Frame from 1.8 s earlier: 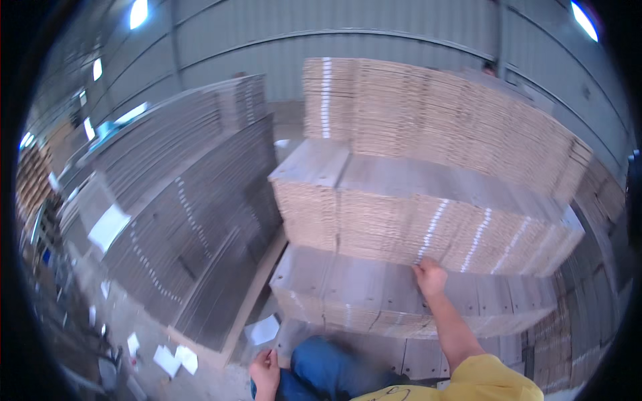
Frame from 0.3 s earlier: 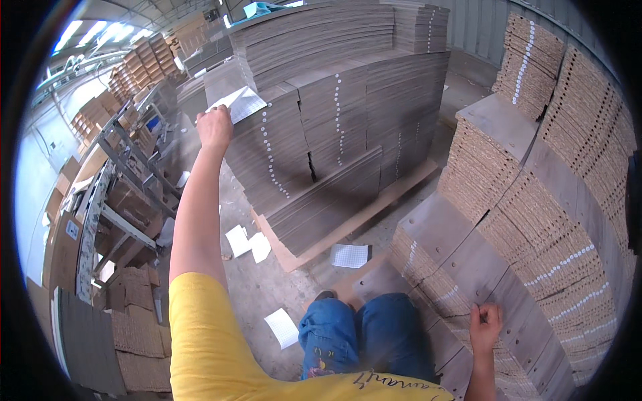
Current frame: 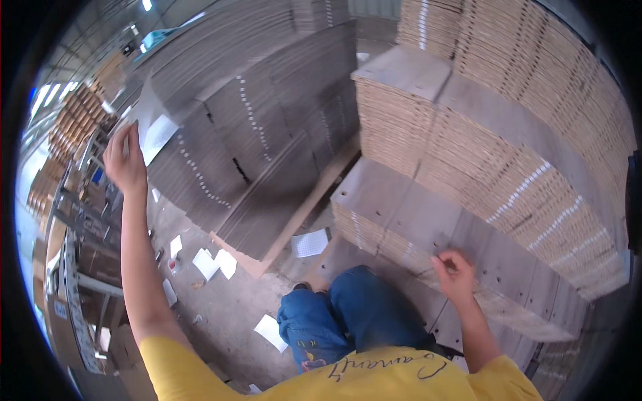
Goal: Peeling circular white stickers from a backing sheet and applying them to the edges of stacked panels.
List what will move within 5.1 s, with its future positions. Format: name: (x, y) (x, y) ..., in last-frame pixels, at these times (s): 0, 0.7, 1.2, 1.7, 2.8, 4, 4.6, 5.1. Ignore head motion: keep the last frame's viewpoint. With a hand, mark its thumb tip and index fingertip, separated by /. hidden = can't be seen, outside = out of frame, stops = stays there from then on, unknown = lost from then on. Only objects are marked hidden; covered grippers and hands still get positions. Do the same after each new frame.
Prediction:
white sheet of round number stickers: (132, 125) (393, 224) (405, 278) (404, 286) (407, 295) (397, 236) (398, 265) (396, 266)
left hand: (133, 129)/(130, 124) (355, 302)/(332, 250) (393, 302)/(390, 282) (397, 302)/(391, 277) (369, 276)/(379, 269) (385, 248)/(404, 233) (368, 264)/(382, 251) (367, 267)/(382, 252)
right hand: (437, 261)/(441, 261) (435, 253)/(440, 208) (424, 297)/(419, 278) (419, 296)/(417, 274) (442, 267)/(438, 261) (412, 252)/(410, 245) (492, 131)/(493, 132) (489, 131)/(494, 132)

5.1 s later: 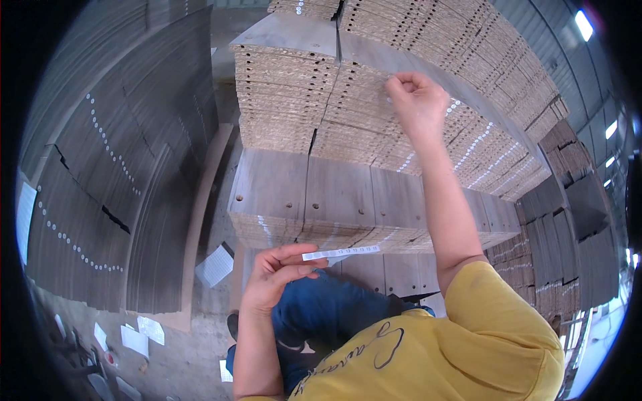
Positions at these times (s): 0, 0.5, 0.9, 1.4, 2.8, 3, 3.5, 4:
white sheet of round number stickers: (341, 255) (342, 257) (342, 254) (341, 256) (281, 234) (277, 242) (273, 249) (284, 246)
left hand: (307, 271)/(314, 248) (309, 271)/(314, 250) (309, 271)/(314, 250) (309, 271)/(314, 251) (281, 245)/(272, 230) (284, 247)/(278, 229) (290, 251)/(285, 233) (276, 248)/(287, 240)
right hand: (394, 81)/(396, 81) (396, 88)/(404, 82) (406, 93)/(418, 87) (394, 92)/(404, 83) (320, 219)/(310, 213) (312, 227)/(302, 222) (296, 243)/(288, 238) (311, 259)/(300, 249)

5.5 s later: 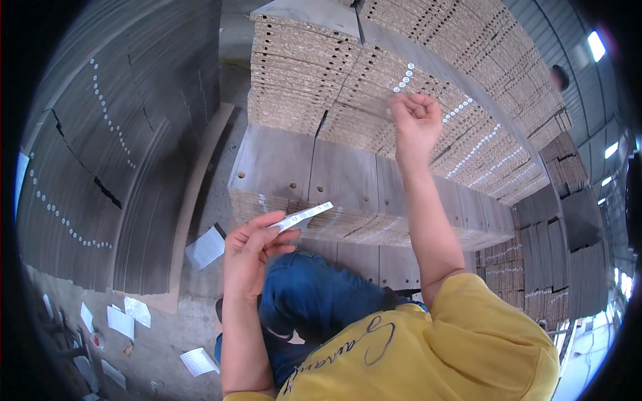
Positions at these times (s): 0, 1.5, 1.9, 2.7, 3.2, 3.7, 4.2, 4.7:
white sheet of round number stickers: (301, 217) (301, 222) (292, 238) (288, 239) (271, 253) (245, 215) (251, 231) (253, 224)
left hand: (271, 229)/(281, 215) (286, 235)/(288, 220) (277, 246)/(277, 229) (302, 227)/(317, 229) (267, 222)/(291, 228) (222, 205)/(261, 212) (248, 222)/(269, 229) (255, 218)/(275, 219)
right hand: (397, 100)/(411, 98) (404, 112)/(411, 111) (332, 191)/(305, 210) (351, 224)/(348, 213) (321, 245)/(324, 240) (384, 125)/(383, 125) (380, 110)/(379, 110) (345, 155)/(336, 156)

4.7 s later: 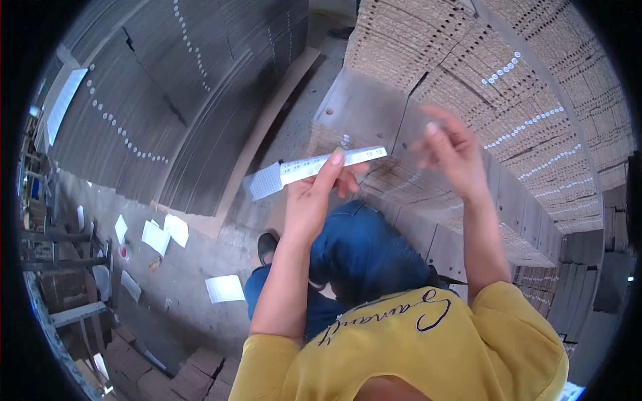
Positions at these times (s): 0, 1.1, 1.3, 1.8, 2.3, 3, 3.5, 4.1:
white sheet of round number stickers: (333, 163) (314, 169) (321, 167) (320, 167) (317, 167) (314, 168) (326, 171) (337, 161)
left hand: (338, 157)/(356, 164) (342, 159)/(351, 171) (343, 158)/(352, 172) (337, 156)/(349, 165) (332, 157)/(345, 166) (334, 160)/(345, 168) (355, 176)/(354, 172) (336, 179)/(332, 158)
right hand: (439, 120)/(428, 120) (369, 177)/(367, 168) (371, 181)/(370, 172) (475, 95)/(472, 90) (474, 92)/(475, 95) (468, 91)/(481, 95) (371, 149)/(362, 135) (368, 166)/(360, 144)

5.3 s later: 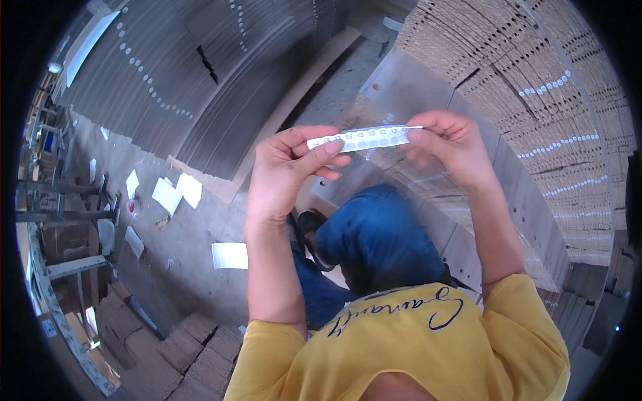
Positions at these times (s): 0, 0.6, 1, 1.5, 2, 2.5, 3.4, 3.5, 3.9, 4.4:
white sheet of round number stickers: (365, 138) (352, 150) (346, 156) (397, 144) (399, 152) (404, 160) (410, 172) stops
left hand: (333, 145)/(335, 130) (367, 156)/(364, 137) (361, 170)/(365, 141) (368, 177)/(368, 137) (371, 179)/(376, 140) (375, 179)/(380, 146) (380, 185)/(387, 155) (381, 184)/(387, 155) unknown
right hand: (413, 133)/(405, 130) (377, 153)/(364, 139) (368, 170)/(363, 156) (497, 108)/(494, 102) (518, 102)/(517, 101) (518, 106)/(520, 111) (512, 103)/(527, 115) (510, 102)/(525, 112) (509, 101)/(523, 108) (515, 109)/(519, 115)

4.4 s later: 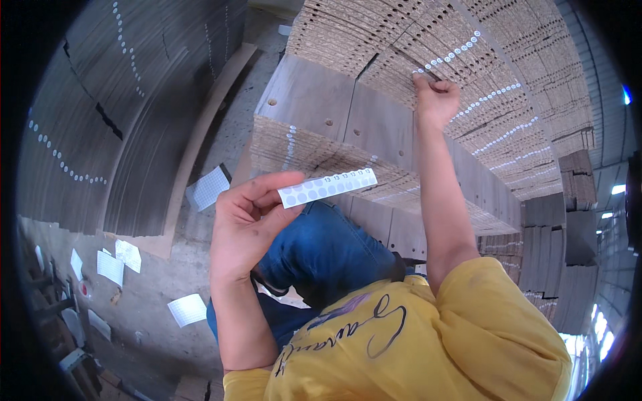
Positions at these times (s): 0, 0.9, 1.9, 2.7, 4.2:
white sheet of round number stickers: (327, 187) (328, 186) (265, 167) (255, 181) (289, 176)
left hand: (298, 208)/(298, 177) (300, 207)/(300, 177) (269, 177)/(255, 155) (275, 187)/(269, 161) (286, 196)/(278, 164)
right hand: (424, 82)/(429, 87) (417, 83)/(434, 87) (312, 122)/(301, 132) (300, 176)/(286, 168) (407, 88)/(419, 89)

